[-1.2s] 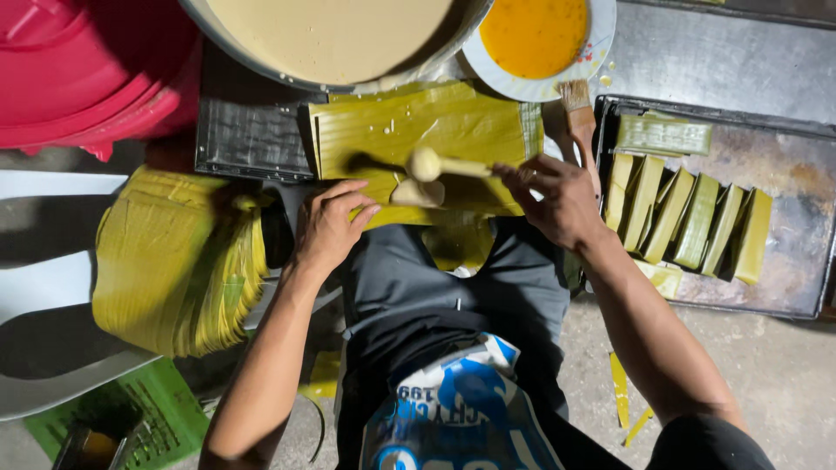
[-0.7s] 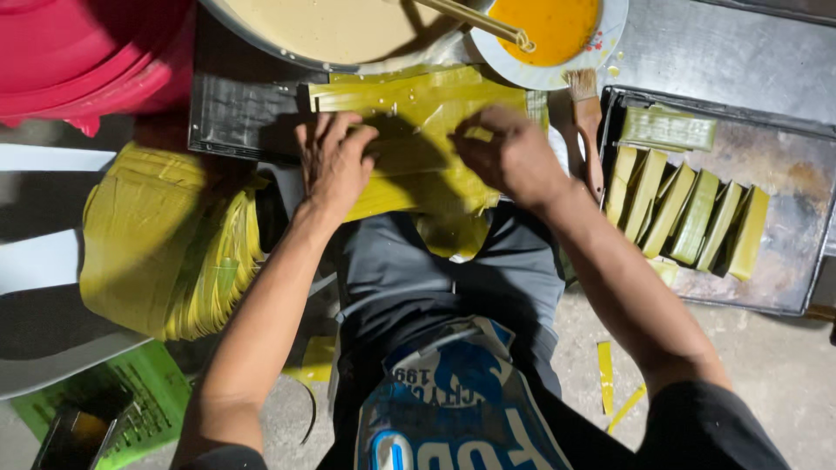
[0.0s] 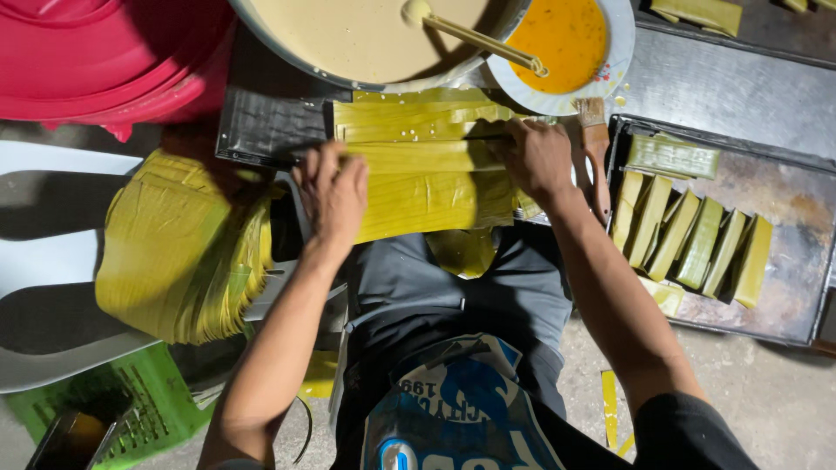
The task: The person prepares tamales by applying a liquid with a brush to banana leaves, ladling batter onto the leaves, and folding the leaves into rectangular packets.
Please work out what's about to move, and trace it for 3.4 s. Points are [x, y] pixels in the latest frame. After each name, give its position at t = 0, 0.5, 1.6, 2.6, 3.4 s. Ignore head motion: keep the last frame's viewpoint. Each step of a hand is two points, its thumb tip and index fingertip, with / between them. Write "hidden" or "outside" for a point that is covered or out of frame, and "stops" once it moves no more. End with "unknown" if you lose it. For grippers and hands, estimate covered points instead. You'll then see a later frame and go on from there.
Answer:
banana leaf sheet: [425, 183] [451, 169] [432, 191] [439, 183] [424, 185]
left hand: [373, 176]/[361, 155] [383, 191]/[362, 160] [387, 168]/[401, 141] [400, 162]/[382, 118] [388, 165]/[393, 157]
right hand: [491, 145]/[502, 132] [348, 143]/[340, 125] [508, 187]/[509, 143] [479, 171]/[489, 138] [448, 188]/[448, 146]

